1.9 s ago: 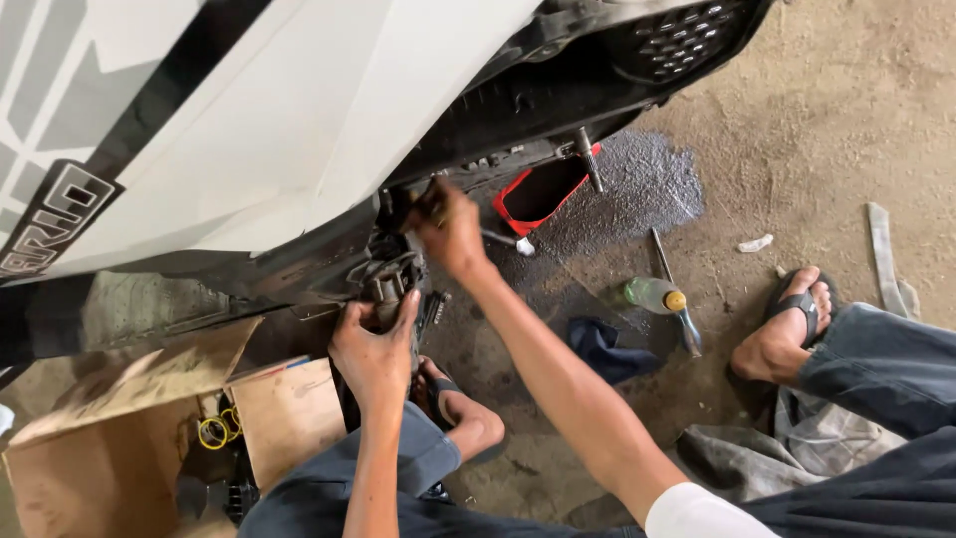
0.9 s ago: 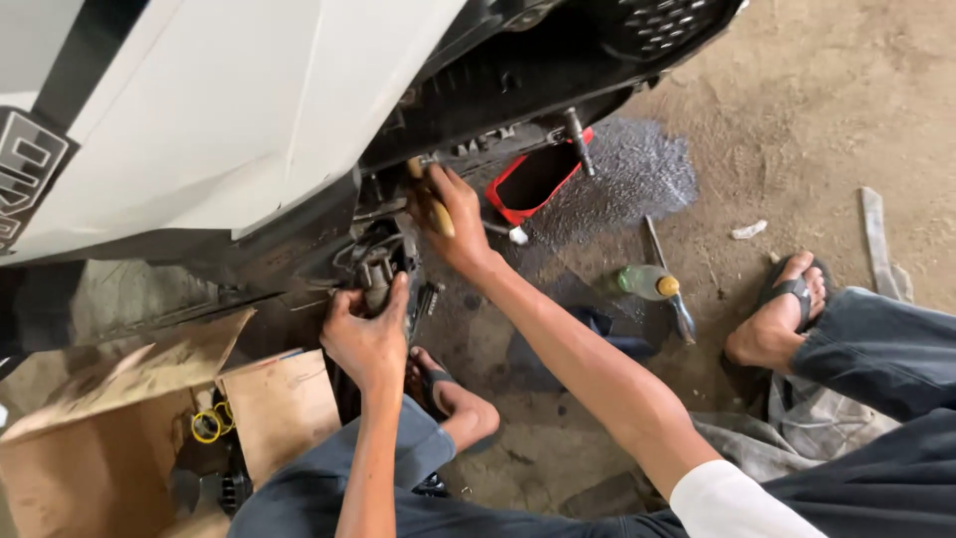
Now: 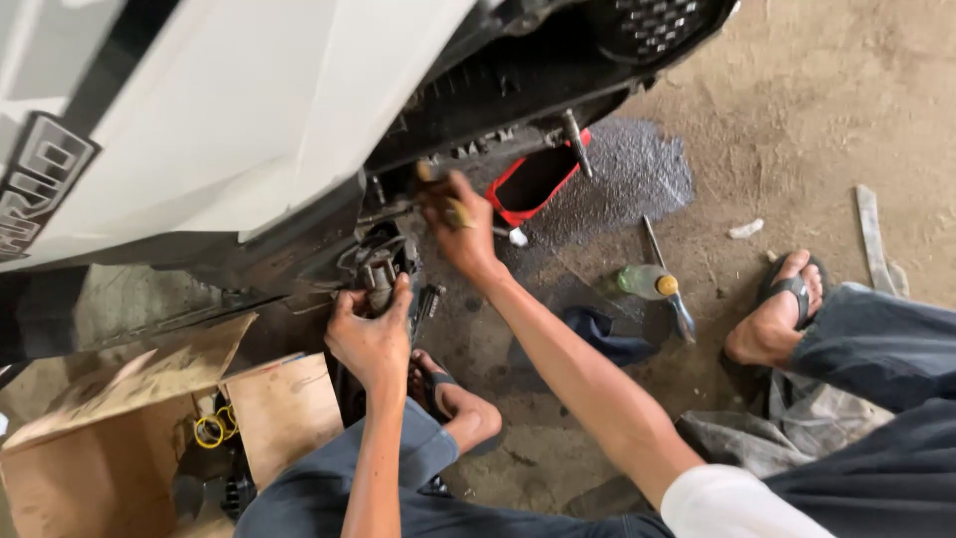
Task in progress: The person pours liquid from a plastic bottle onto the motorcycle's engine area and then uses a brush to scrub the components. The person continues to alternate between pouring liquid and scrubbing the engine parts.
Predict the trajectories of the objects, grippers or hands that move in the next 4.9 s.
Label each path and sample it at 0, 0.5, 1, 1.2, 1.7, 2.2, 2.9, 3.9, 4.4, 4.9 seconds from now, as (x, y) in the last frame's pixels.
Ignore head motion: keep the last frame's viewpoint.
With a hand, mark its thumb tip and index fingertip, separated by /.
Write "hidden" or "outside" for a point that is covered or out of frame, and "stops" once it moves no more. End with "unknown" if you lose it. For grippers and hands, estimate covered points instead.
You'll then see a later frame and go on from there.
wooden-handled paintbrush: (444, 199) (462, 199) (446, 188) (441, 191) (421, 199) (415, 210) (427, 231) (441, 214) (407, 205) (428, 203)
right hand: (423, 209)/(430, 199) (441, 200)/(451, 192) (447, 199)/(455, 190) (436, 208)/(445, 197) (392, 205)/(406, 195) (384, 214)/(395, 203) (405, 233)/(412, 228) (456, 225)/(454, 213) (424, 243)/(439, 223) (447, 238)/(455, 215)

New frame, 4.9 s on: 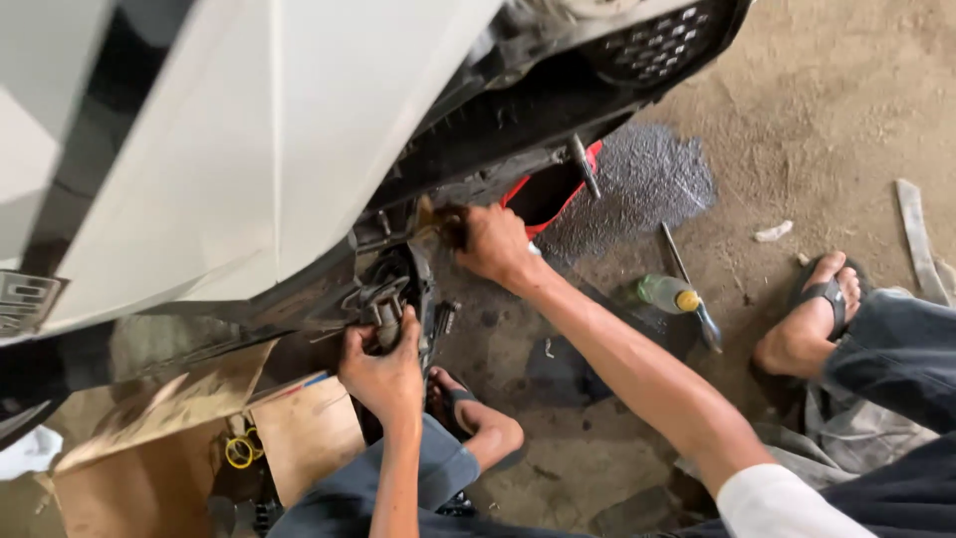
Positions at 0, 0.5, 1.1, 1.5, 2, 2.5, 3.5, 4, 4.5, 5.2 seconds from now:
wooden-handled paintbrush: (436, 221) (423, 223) (414, 227) (425, 234) (426, 228) (441, 232) (427, 216) (424, 222) (474, 223) (476, 200)
right hand: (456, 257)/(465, 232) (440, 259)/(461, 234) (425, 266)/(442, 246) (445, 268)/(453, 245) (428, 279)/(433, 233) (446, 270)/(461, 243) (428, 232)/(421, 209) (422, 255)/(429, 223) (483, 251)/(482, 228) (488, 229)/(500, 206)

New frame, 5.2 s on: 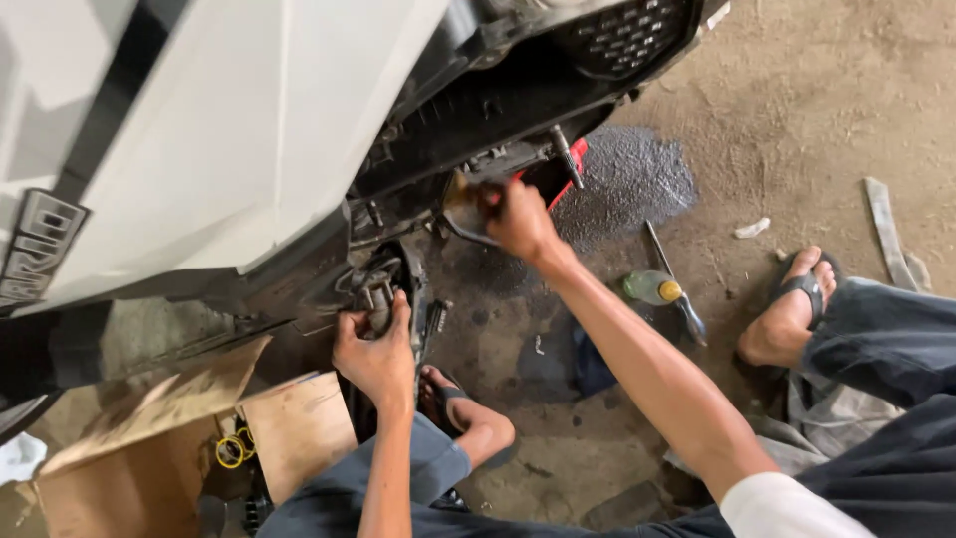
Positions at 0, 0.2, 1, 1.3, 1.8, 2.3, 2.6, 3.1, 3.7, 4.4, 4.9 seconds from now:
wooden-handled paintbrush: (469, 194) (454, 212) (461, 215) (442, 229) (455, 220) (458, 222) (468, 202) (456, 212) (459, 189) (471, 219) (462, 204)
right hand: (480, 221)/(492, 200) (462, 237)/(475, 210) (476, 237)/(482, 205) (459, 256)/(461, 233) (476, 240)/(474, 221) (468, 241)/(462, 227) (484, 229)/(488, 198) (476, 236)/(470, 209) (463, 220)/(469, 193) (482, 232)/(481, 219) (474, 215)/(475, 203)

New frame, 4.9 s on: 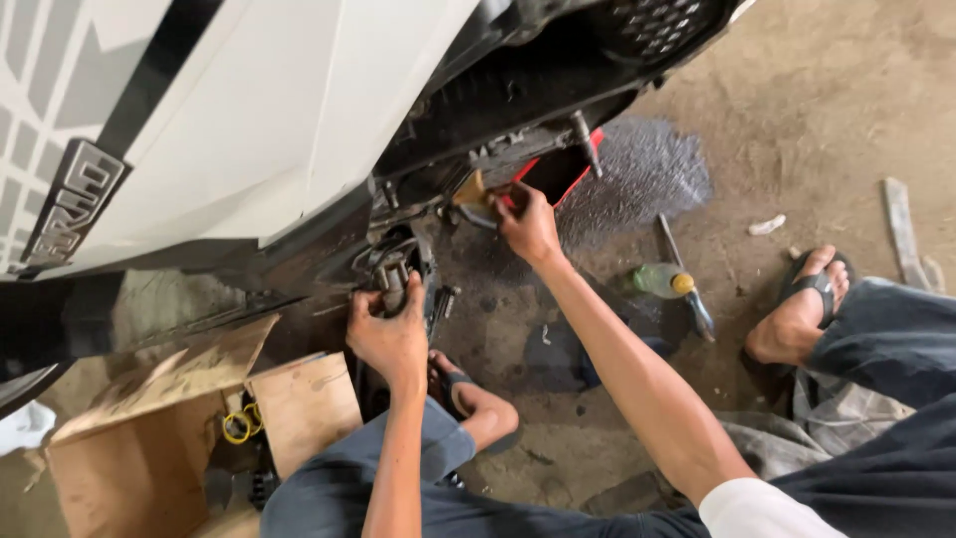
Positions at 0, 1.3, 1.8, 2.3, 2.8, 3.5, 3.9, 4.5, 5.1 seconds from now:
wooden-handled paintbrush: (480, 193) (411, 222) (447, 218) (447, 232) (392, 235) (445, 203) (447, 200) (419, 209) (412, 219)
right hand: (492, 204)/(493, 192) (418, 238)/(415, 224) (448, 254)/(457, 218) (459, 280)/(458, 232) (390, 249)/(390, 243) (439, 230)/(446, 208) (453, 247)/(456, 200) (433, 248)/(438, 197) (423, 260)/(420, 225)

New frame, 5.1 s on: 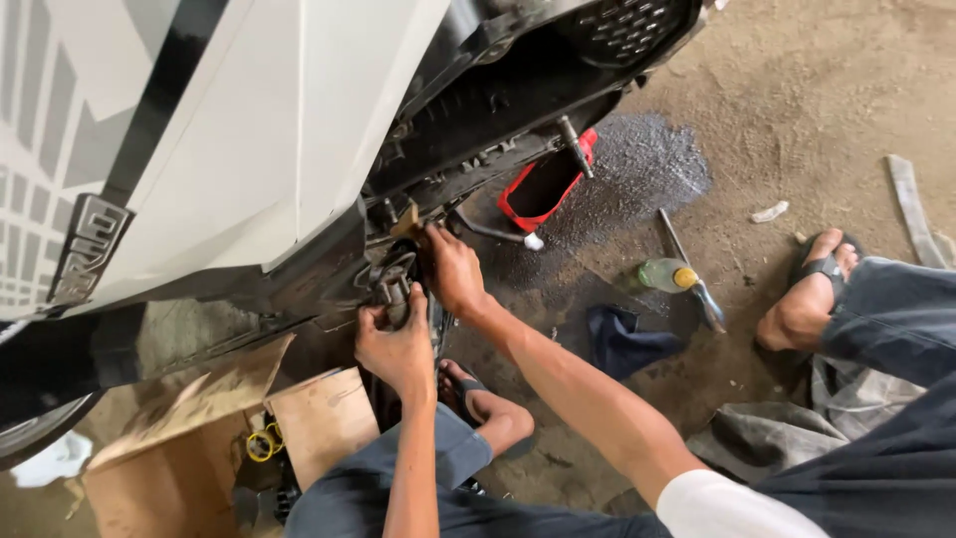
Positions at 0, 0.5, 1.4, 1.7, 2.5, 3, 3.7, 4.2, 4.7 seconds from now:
wooden-handled paintbrush: (412, 229) (429, 222) (427, 226) (486, 264) (539, 300) stops
clear plastic bottle with yellow cap: (666, 275) (666, 275) (666, 275) (666, 275) (666, 275) (664, 267) (522, 369) (456, 358) (469, 358)
left hand: (418, 289)/(395, 310) (417, 292)/(399, 313) (417, 289)/(394, 312) (417, 294)/(394, 314) (410, 291)/(389, 315) (410, 289)/(391, 312) (404, 285)/(383, 308) (404, 286)/(380, 310) (397, 288)/(379, 315)
right hand: (428, 268)/(422, 234) (441, 261)/(436, 217) (442, 263)/(434, 220) (496, 299)/(497, 272) (576, 303)/(581, 294) (635, 273)/(670, 249) (541, 323)/(553, 258) (490, 290)/(513, 245) (517, 267)/(532, 225)

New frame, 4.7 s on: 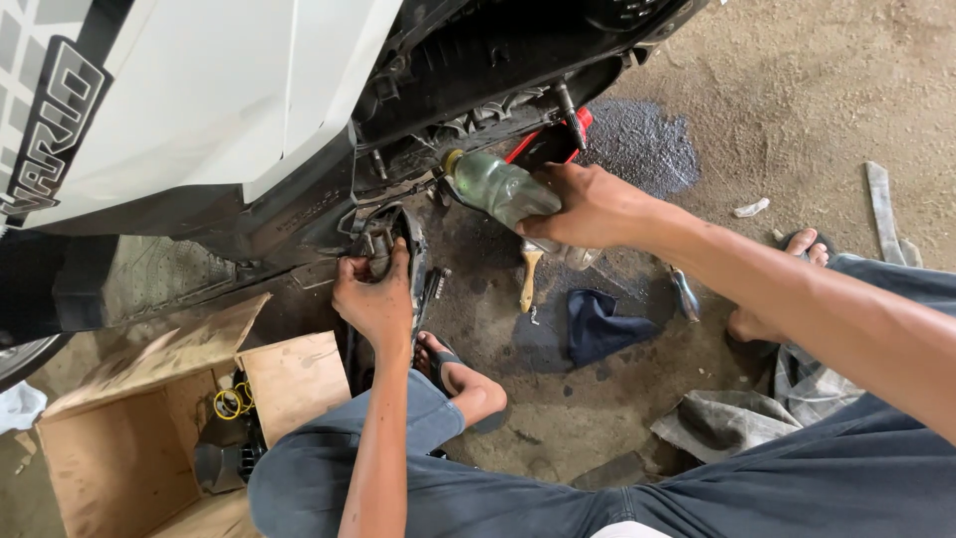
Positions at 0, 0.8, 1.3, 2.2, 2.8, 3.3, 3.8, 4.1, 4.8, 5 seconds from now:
clear plastic bottle with yellow cap: (506, 194) (510, 211) (520, 224) (528, 203) (518, 200) (522, 187) (521, 198) (522, 205) (535, 187) (528, 194)
right hand: (520, 220)/(536, 187) (505, 255)/(518, 205) (521, 265)/(528, 219) (515, 244)/(528, 202) (542, 231)/(538, 188) (525, 227)/(539, 182) (520, 236)/(539, 196) (523, 240)/(543, 198) (541, 225)/(565, 184) (535, 229)/(562, 194)

